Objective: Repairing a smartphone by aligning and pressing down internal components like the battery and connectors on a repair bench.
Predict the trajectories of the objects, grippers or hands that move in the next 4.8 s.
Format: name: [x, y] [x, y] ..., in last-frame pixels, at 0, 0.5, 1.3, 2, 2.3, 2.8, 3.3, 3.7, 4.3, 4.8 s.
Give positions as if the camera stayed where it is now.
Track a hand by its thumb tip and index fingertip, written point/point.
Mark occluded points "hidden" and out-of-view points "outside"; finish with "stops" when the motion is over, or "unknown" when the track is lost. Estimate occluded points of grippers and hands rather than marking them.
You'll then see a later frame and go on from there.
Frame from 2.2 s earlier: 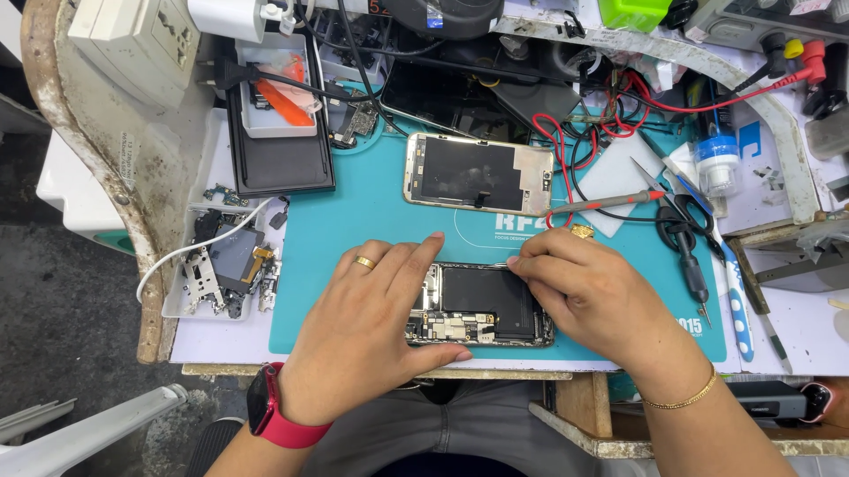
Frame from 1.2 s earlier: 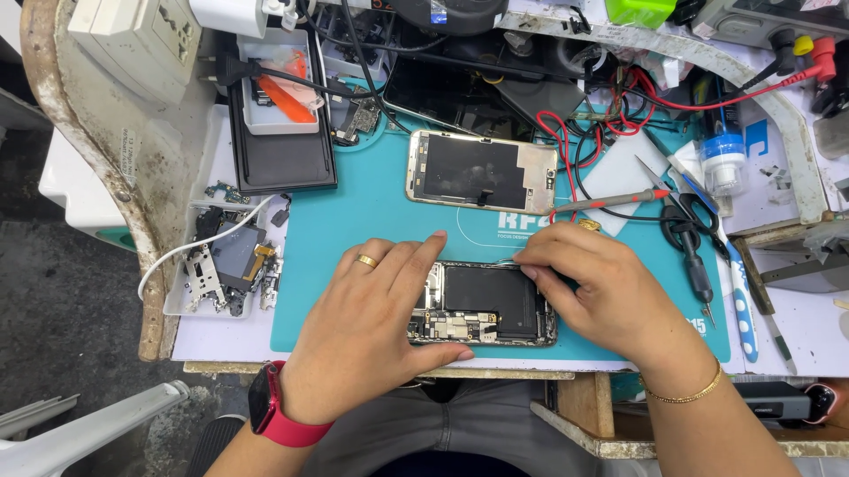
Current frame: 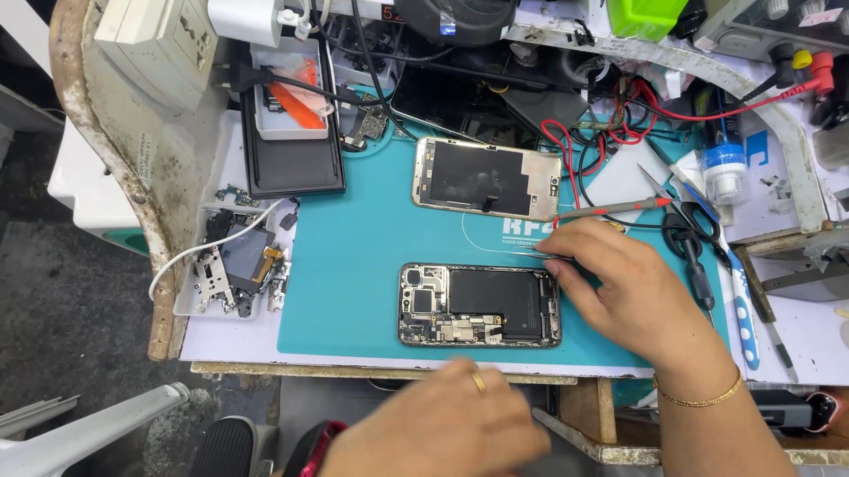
curved metal tweezers: [539, 254] [519, 267] [515, 268] [513, 265] [519, 266] [515, 265] [514, 266] [516, 267] [521, 268] [514, 267]
left hand: [524, 459]/[519, 447] [475, 355]/[451, 253] stops
right hand: [550, 265]/[541, 252] [538, 274]/[531, 271] [540, 272]/[527, 270] stops

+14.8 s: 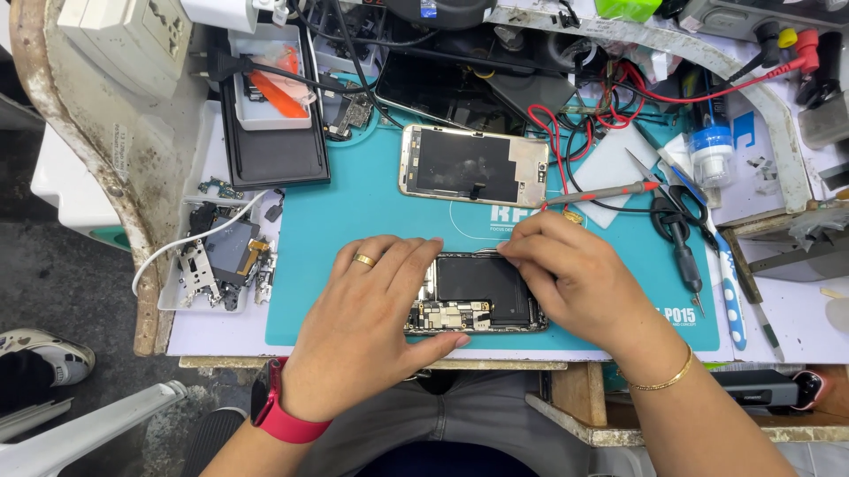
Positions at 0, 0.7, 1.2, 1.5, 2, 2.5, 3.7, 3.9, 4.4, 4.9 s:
left hand: [471, 339]/[437, 242] outside outside [460, 17]/[444, 17] [479, 343]/[450, 246] [466, 346]/[443, 257] stops

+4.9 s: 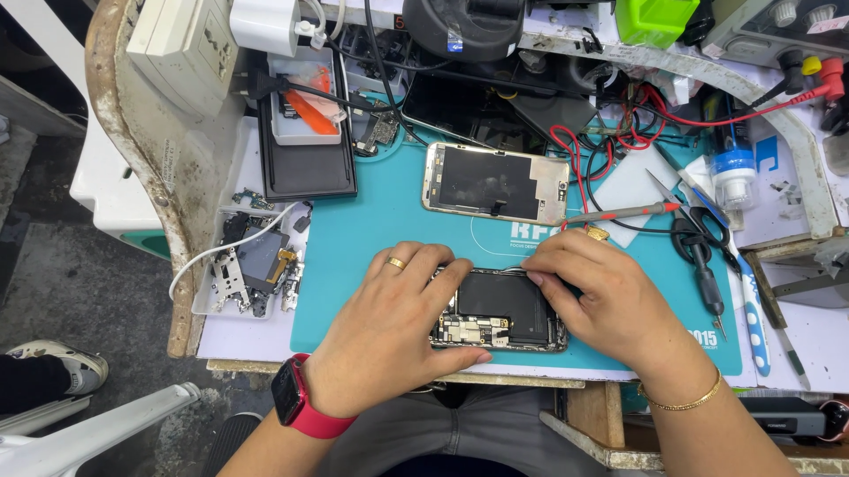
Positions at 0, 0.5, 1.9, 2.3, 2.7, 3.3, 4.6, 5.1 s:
left hand: [488, 359]/[463, 271] [489, 360]/[462, 270] [493, 359]/[466, 270] [491, 279]/[507, 249] [471, 275]/[505, 273] [465, 279]/[516, 244] [450, 288]/[454, 258] [460, 299]/[461, 267]

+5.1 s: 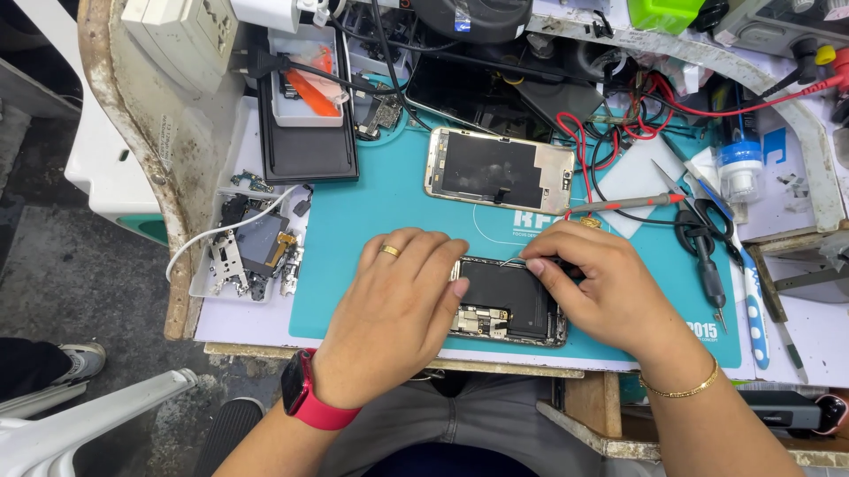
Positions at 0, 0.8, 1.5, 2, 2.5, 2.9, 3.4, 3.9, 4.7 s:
curved metal tweezers: [519, 258] [493, 289] [537, 242] [522, 262] [517, 263] [512, 261] [519, 261] [516, 261] [511, 258]
left hand: [462, 285]/[463, 254] [453, 289]/[462, 282] [519, 461]/[509, 446] [492, 349]/[473, 252] [496, 347]/[469, 251] stops
right hand: [531, 260]/[523, 264] [516, 291]/[507, 281] [552, 252]/[541, 238] [541, 267]/[531, 259] [542, 269]/[530, 268] stops

